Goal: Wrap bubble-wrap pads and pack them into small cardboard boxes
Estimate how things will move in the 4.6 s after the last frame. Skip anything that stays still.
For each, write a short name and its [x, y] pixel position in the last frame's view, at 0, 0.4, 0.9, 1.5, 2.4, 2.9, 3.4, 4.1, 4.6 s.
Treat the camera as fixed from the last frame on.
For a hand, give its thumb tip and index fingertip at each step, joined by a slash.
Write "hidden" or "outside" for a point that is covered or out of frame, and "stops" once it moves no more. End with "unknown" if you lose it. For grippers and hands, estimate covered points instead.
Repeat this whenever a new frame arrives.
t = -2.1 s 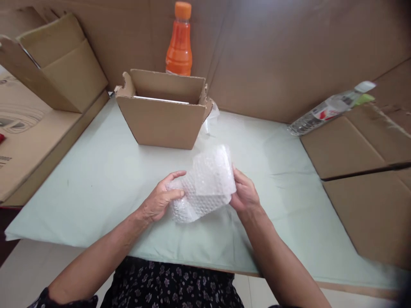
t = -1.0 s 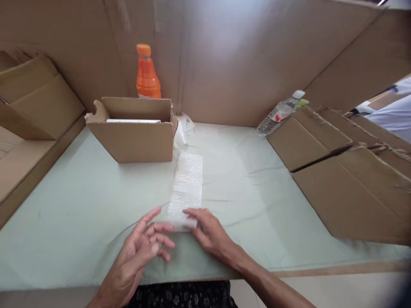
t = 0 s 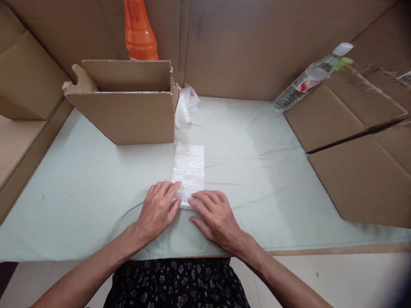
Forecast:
bubble-wrap pad: [189, 175] [188, 188] [188, 194] [186, 206] [171, 99] [170, 130] [170, 137] [312, 158] hidden
small cardboard box with white carton: [128, 103] [128, 103] [128, 103] [128, 103] [106, 138] [104, 141] [193, 147] [261, 151] [297, 118]
left hand: [176, 198]/[182, 185] [175, 202]/[181, 188] [175, 197]/[179, 182] [176, 202]/[171, 174] [99, 168]/[112, 142] [99, 166]/[106, 141] unknown
right hand: [196, 209]/[191, 201] [197, 209]/[192, 198] [194, 211]/[189, 198] [194, 208]/[187, 200] [174, 88]/[170, 82] [171, 132]/[168, 137] [195, 147]/[192, 136] [283, 179]/[282, 176] [283, 167]/[296, 151]

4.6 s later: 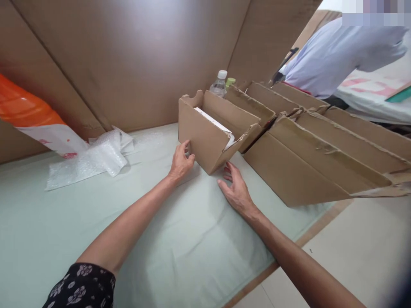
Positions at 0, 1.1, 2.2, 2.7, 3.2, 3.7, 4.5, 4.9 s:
small cardboard box with white carton: [215, 131] [222, 121] stops
small cardboard box with snack bags: outside outside hidden outside outside [5, 205] outside [6, 165]
bubble-wrap pad: [76, 169] [76, 169] [76, 169] [76, 169] [76, 169] [110, 152] [131, 224] [131, 224]
left hand: [191, 154]/[188, 140] [199, 219]/[203, 201] unknown
right hand: [218, 179]/[223, 160] [224, 165]/[223, 162] [86, 278]/[69, 285] [88, 279]/[69, 242] [99, 205]/[82, 187] [117, 148]/[118, 149] [84, 197]/[85, 179] [89, 172]/[91, 157]

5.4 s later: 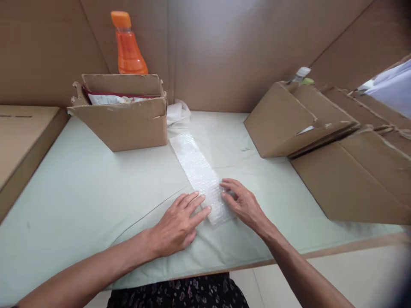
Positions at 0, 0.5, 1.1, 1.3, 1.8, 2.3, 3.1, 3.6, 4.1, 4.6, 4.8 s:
small cardboard box with snack bags: [125, 113] [125, 113] [125, 113] [125, 113] [125, 113] [125, 113] [125, 113] [128, 108] [125, 178] [116, 183] [115, 179]
bubble-wrap pad: [199, 175] [193, 186] [184, 190] [184, 189] [183, 198] [181, 208] [181, 221] [197, 188] [57, 149] [102, 175] [100, 178]
left hand: [192, 226]/[208, 210] [184, 212]/[187, 198] [173, 219]/[182, 201] [172, 209]/[178, 194] [171, 212]/[176, 197] [169, 212]/[174, 196] [175, 223]/[174, 189] [112, 113]/[110, 80] [82, 217]/[59, 190] [75, 220]/[41, 191] [76, 221]/[37, 191]
right hand: [223, 193]/[218, 187] [229, 220]/[220, 211] [200, 213]/[192, 209] [201, 217]/[195, 207] [197, 220]/[191, 209] [192, 218]/[187, 206] [181, 220]/[175, 211] [205, 183]/[205, 182] [159, 139]/[157, 133] [128, 159]/[129, 165] [128, 173]/[118, 177]

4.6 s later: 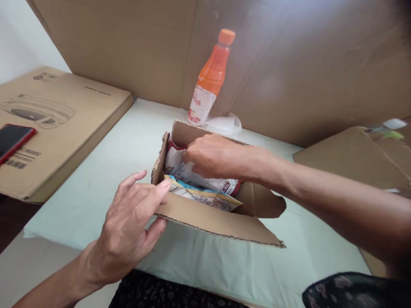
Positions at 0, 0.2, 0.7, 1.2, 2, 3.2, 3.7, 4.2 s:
small cardboard box with snack bags: [212, 188] [211, 184] [221, 186] [221, 188] [236, 168] outside stops
bubble-wrap pad: [193, 174] [186, 176] [194, 179] [191, 177] [227, 167] hidden hidden hidden
left hand: [158, 205]/[175, 179] [157, 206]/[173, 178] [164, 203]/[173, 176] [164, 204]/[176, 177] [190, 188]/[187, 168] [324, 272]/[334, 257] [296, 300]/[314, 302] [299, 299]/[313, 302]
right hand: [196, 162]/[192, 167] [194, 175]/[181, 175] [215, 186]/[210, 191] [211, 181]/[207, 186] [243, 205]/[243, 197] outside outside outside

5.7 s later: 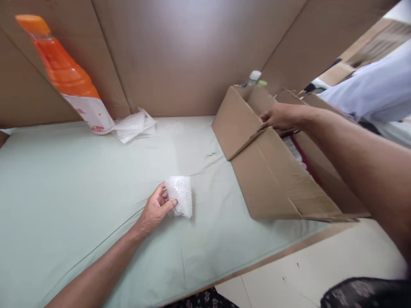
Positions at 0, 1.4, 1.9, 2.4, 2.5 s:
bubble-wrap pad: [180, 195] [117, 123] hidden hidden hidden
bubble-wrap pad: hidden hidden [216, 89] [135, 127] [136, 126]
left hand: [182, 198]/[177, 185] [136, 143]/[135, 130] [193, 137]/[211, 86] [139, 127]/[130, 115] [142, 127]/[131, 118]

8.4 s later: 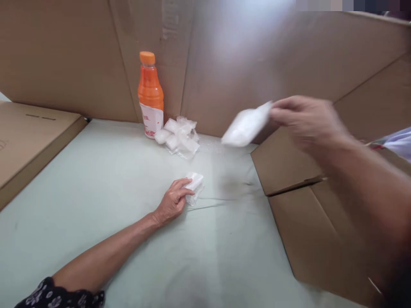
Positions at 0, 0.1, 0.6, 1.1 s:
bubble-wrap pad: [193, 186] [192, 184] [168, 149] [178, 128]
bubble-wrap pad: [246, 126] [202, 146] [210, 149] [195, 139]
left hand: [181, 197]/[194, 195] [180, 195]/[193, 193] [157, 162]/[170, 161] [185, 147]/[186, 133]
right hand: [254, 112]/[253, 111] [236, 119]/[236, 119] [211, 151]/[210, 145] [191, 146]/[196, 136]

